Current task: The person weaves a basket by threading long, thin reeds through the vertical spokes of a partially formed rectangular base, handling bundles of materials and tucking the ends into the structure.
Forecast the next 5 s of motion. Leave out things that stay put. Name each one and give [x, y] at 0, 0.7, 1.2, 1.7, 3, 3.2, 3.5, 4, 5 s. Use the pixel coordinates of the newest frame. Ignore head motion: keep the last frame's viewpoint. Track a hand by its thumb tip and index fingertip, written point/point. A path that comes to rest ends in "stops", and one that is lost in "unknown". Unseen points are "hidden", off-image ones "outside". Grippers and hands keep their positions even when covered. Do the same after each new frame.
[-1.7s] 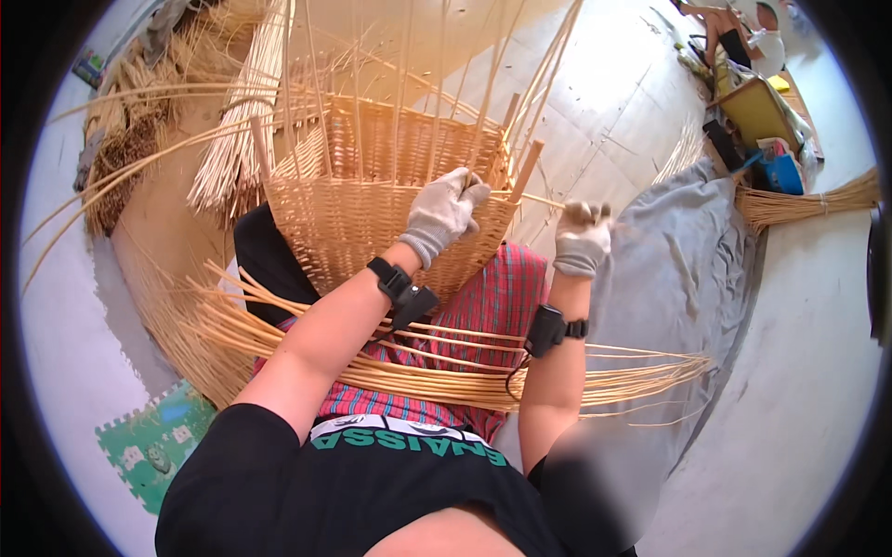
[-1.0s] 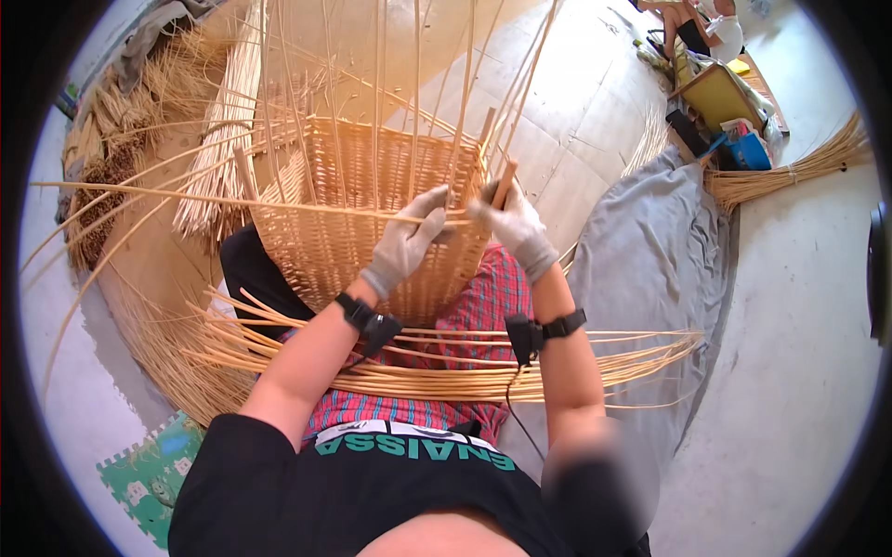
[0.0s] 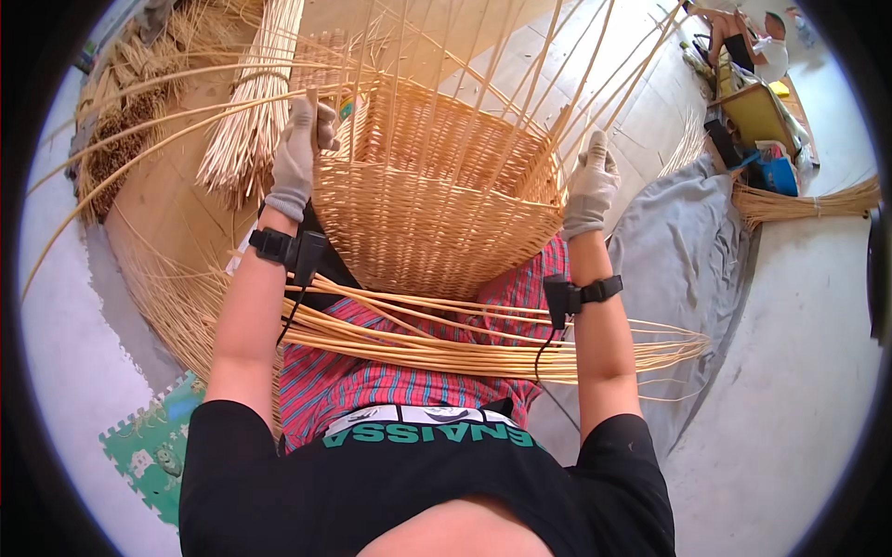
partly woven wicker basket: [439, 188] [424, 200] [427, 200] [427, 200] [430, 199] [430, 198] [428, 200] [434, 198] [424, 197]
long thin reed: hidden hidden [521, 270] [630, 312] [547, 118] [646, 238] [646, 254] stops
long thin reed: hidden hidden [519, 264] [600, 286] [541, 262] [541, 262] [549, 263] [587, 249] [537, 163]
left hand: [307, 101]/[328, 116] [277, 161]/[292, 152] [384, 238]/[386, 228] [468, 268]/[477, 259] [501, 176]/[493, 182] [502, 186]/[492, 183] [451, 246]/[455, 221] [407, 202]/[403, 153] [471, 171]/[460, 184]
right hand: [596, 134]/[579, 151] [577, 152]/[590, 150] [568, 272]/[575, 268] [541, 275]/[542, 263] [577, 85]/[585, 59] [626, 218]/[629, 204] [536, 255]/[513, 274] [598, 237]/[607, 229] [573, 146]/[579, 128]

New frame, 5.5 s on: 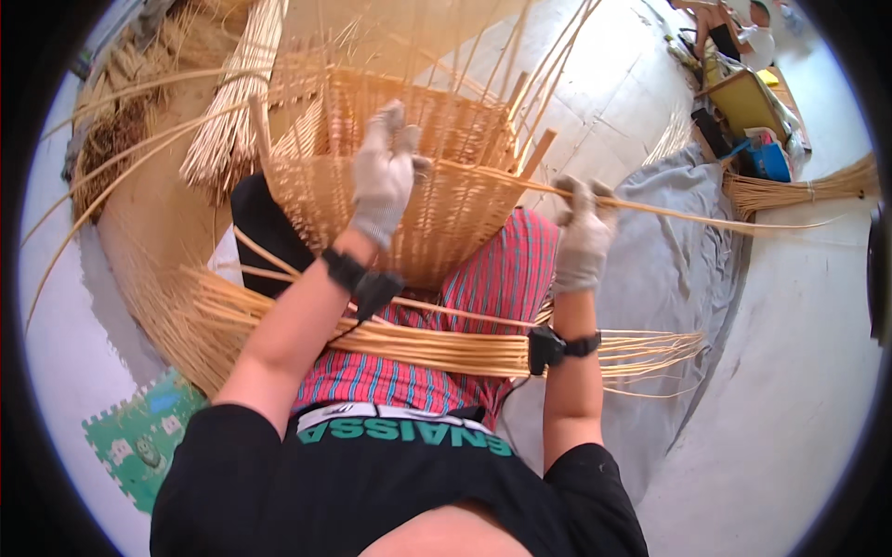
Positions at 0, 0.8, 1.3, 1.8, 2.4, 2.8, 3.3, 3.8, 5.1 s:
partly woven wicker basket: [397, 178] [397, 181] [396, 175] [383, 173] [370, 168] [370, 168] [376, 169] [378, 172] [392, 170]
long thin reed: [613, 203] [621, 200] [306, 140] [636, 81] hidden hidden hidden hidden hidden
long thin reed: hidden hidden hidden hidden [359, 250] [432, 174] [495, 169] [328, 40] [624, 205]
left hand: [431, 128]/[411, 113] [498, 182]/[491, 160] [461, 167]/[469, 150] [570, 134]/[587, 84] [372, 214]/[382, 208] [335, 167]/[338, 130] [370, 152]/[356, 116] [394, 149]/[384, 161] [467, 158]/[446, 164]
right hand: [576, 180]/[586, 177] [635, 198]/[634, 187] [531, 148]/[540, 132] [517, 146]/[540, 141] [421, 236]/[420, 206] [543, 172]/[551, 168] [525, 181]/[532, 182] [405, 42]/outside [579, 190]/[593, 175]

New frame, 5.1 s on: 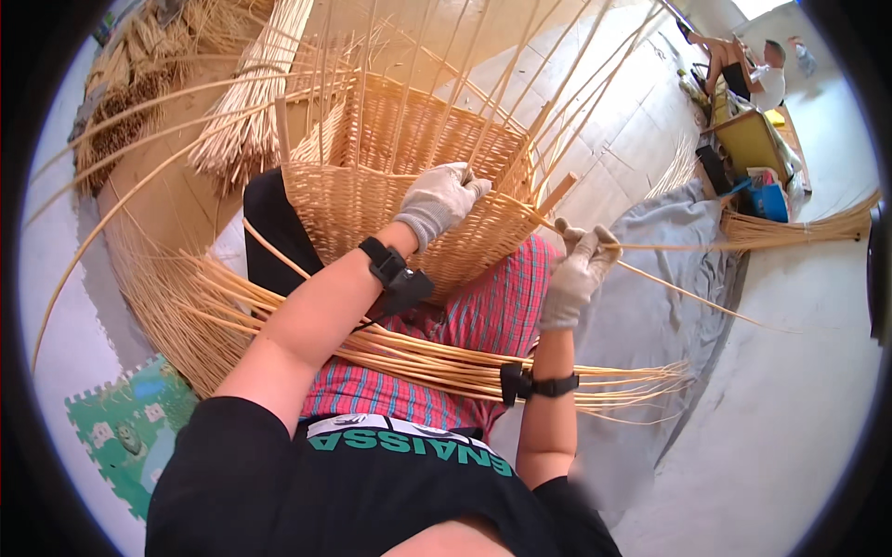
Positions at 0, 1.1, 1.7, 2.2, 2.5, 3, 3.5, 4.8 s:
partly woven wicker basket: [411, 188] [378, 182] [378, 182] [381, 183] [402, 178] [397, 180] [402, 185] [408, 192]
long thin reed: hidden [416, 296] [549, 223] [532, 198] [566, 139] [562, 171] [603, 216] [619, 152]
left hand: [484, 184]/[463, 187] [327, 274]/[325, 261] [331, 178]/[311, 137] [336, 158]/[324, 129] [401, 175]/[389, 183] [398, 154]/[388, 172] [438, 165]/[431, 151] [482, 211]/[518, 186]
right hand: [589, 225]/[603, 210] [467, 305]/[472, 306] [555, 215]/[562, 212] [520, 185]/[525, 186] [501, 134]/[509, 129] [511, 177]/[506, 168] [550, 206]/[568, 199] [582, 164]/[598, 176]

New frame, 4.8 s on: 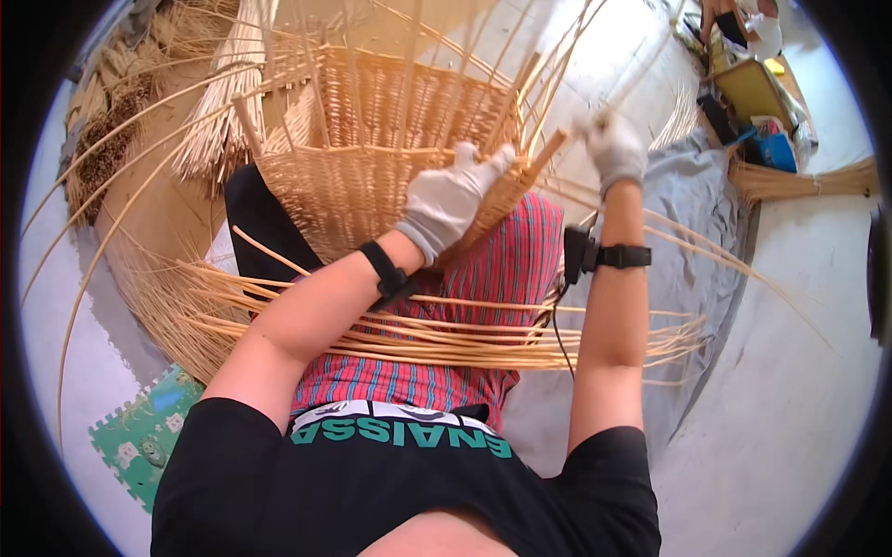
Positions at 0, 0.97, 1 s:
partly woven wicker basket: [390, 164] [345, 161] [345, 161]
long thin reed: hidden [455, 205] [442, 185]
left hand: [470, 176]/[506, 147] [302, 186]/[298, 180] [290, 170]/[286, 162]
right hand: [574, 119]/[593, 131] [448, 194]/[458, 184] [463, 181]/[474, 181]

